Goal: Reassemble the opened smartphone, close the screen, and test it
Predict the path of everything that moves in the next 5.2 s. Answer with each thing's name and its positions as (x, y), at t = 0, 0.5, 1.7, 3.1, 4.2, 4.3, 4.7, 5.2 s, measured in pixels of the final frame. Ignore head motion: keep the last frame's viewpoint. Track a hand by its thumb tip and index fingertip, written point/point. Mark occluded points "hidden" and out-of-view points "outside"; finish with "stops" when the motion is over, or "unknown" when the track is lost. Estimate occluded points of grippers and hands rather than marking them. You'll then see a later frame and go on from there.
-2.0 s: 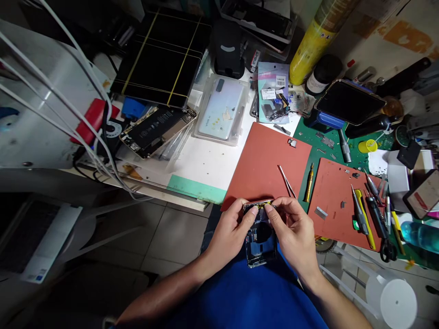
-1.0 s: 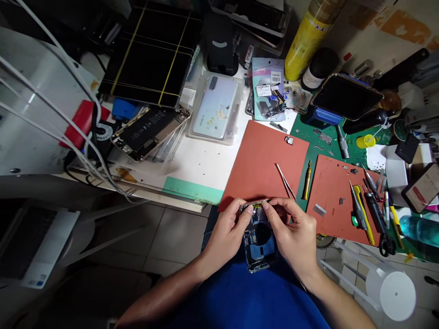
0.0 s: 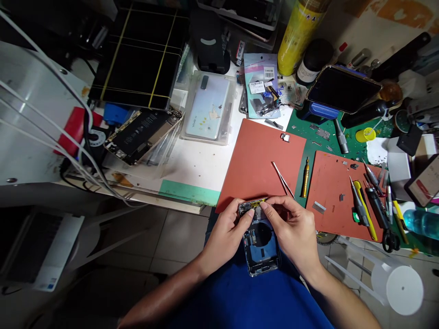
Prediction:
opened smartphone chassis: (259, 238) (258, 237) (256, 205) (260, 203) stops
small silver phone component: (285, 137) (285, 137) (285, 137) (279, 144) (228, 210) (231, 209) (242, 198) (249, 193)
left hand: (255, 208)/(251, 215) (255, 209)/(253, 213) (255, 199)/(254, 184) (235, 193)/(241, 183) (187, 254)/(184, 269) (178, 260)/(191, 244) (236, 203)/(243, 188) (240, 195)/(247, 192)
right hand: (263, 203)/(263, 205) (263, 203)/(262, 205) (254, 222)/(267, 194) (283, 149)/(280, 146) (239, 216)/(228, 209) (243, 214)/(231, 207) (258, 209)/(243, 194) (256, 198)/(252, 196)

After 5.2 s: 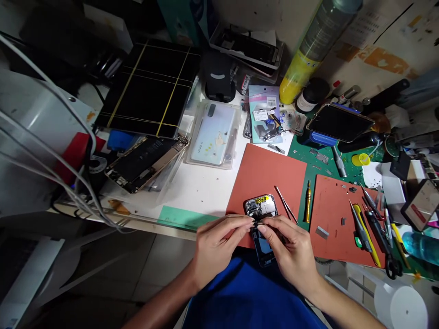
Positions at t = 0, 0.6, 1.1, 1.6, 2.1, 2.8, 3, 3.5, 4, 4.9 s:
small silver phone component: (256, 223) (255, 220) (253, 210) (252, 206) (253, 204) (258, 206) stops
left hand: (246, 224)/(254, 223) (244, 223)/(250, 219) (244, 222)/(250, 209) (241, 216)/(252, 206) (242, 215)/(252, 205) (248, 221)/(255, 206) stops
right hand: (263, 228)/(258, 226) (260, 222)/(256, 228) (258, 207)/(258, 223) (254, 202)/(254, 216) (257, 205)/(259, 216) (265, 207)/(265, 215) (264, 207)/(264, 215) (260, 203)/(262, 213) (258, 202)/(261, 213) (266, 205)/(269, 214)

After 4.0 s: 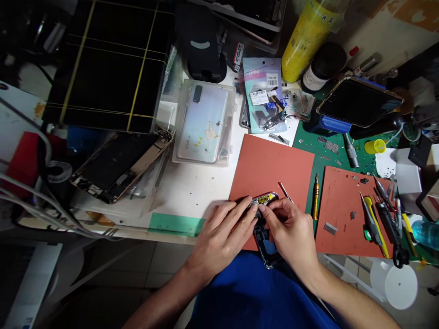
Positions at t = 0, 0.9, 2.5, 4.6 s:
silver precision screwdriver with red cap: (383, 193) (383, 193) (383, 193) outside
left hand: (249, 222)/(258, 205) (249, 223)/(257, 206) (245, 213)/(261, 205) unknown
right hand: (261, 203)/(265, 214) (271, 206)/(274, 215) (386, 230)/(380, 226) outside/(430, 204)

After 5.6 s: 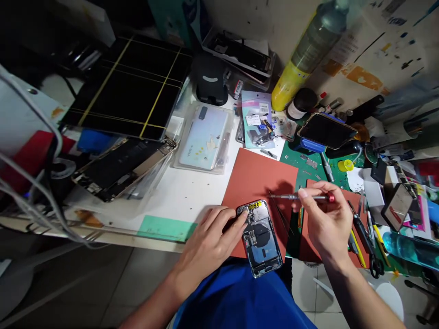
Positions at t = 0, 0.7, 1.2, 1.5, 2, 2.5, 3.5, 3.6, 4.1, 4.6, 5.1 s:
opened smartphone chassis: (259, 238) (256, 239) (256, 239) (256, 239) (256, 238) (255, 238) (252, 235) (251, 235) stops
silver precision screwdriver with red cap: (302, 197) (269, 222) (269, 224) (269, 227) (269, 231) (276, 229) (265, 228) (263, 228) (259, 224) (252, 220) (251, 222)
right hand: (299, 192)/(310, 188) (272, 215)/(280, 210) (271, 218)/(282, 214) (271, 223)/(283, 218) (267, 230)/(279, 224) (275, 228)/(284, 221) (261, 230)/(267, 220) (262, 232)/(262, 221) (260, 228)/(261, 224) (262, 229)/(256, 231) (261, 228)/(253, 226)

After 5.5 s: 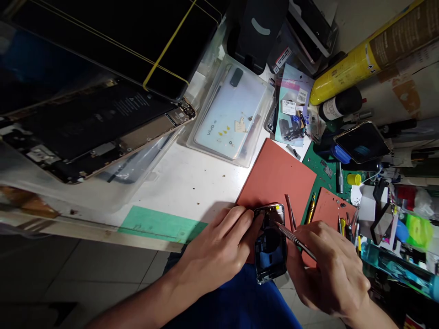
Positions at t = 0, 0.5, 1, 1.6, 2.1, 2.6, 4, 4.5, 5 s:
silver precision screwdriver with red cap: (295, 239) (303, 244) (368, 249) (347, 232) (346, 228) (340, 222) (295, 238) (299, 240) (298, 241)
left hand: (249, 237)/(261, 215) (248, 235)/(262, 215) (255, 240)/(265, 232) (260, 239)/(266, 220) (260, 237)/(265, 215) (260, 237)/(265, 216) (256, 237)/(265, 219) (250, 235)/(265, 219) (252, 235)/(263, 219)
right hand: (292, 242)/(289, 240) (300, 243)/(296, 243) (357, 245)/(382, 244) (346, 232)/(362, 231) (340, 230)/(356, 229) (335, 221)/(349, 220) (301, 241)/(304, 233) (302, 246)/(308, 236) (302, 247)/(309, 238)

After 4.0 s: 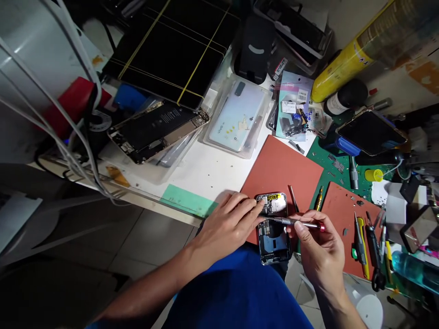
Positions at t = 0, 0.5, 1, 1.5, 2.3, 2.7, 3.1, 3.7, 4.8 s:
silver precision screwdriver with red cap: (294, 222) (296, 222) (294, 222) (294, 225) (295, 224) (295, 223) (301, 221) (287, 214) (269, 207)
left hand: (258, 219)/(265, 203) (254, 217)/(265, 204) (255, 218)/(264, 204) (256, 218)/(264, 204) (250, 216)/(265, 201) (253, 217)/(265, 201) (257, 220)/(263, 203) (249, 217)/(254, 213) (254, 223)/(262, 206)
right hand: (299, 225)/(303, 219) (298, 227)/(305, 220) (297, 227)/(305, 220) (297, 232)/(304, 223) (295, 232)/(301, 222) (295, 230)/(302, 220) (301, 232)/(313, 220) (288, 220)/(286, 204) (273, 214)/(260, 210)

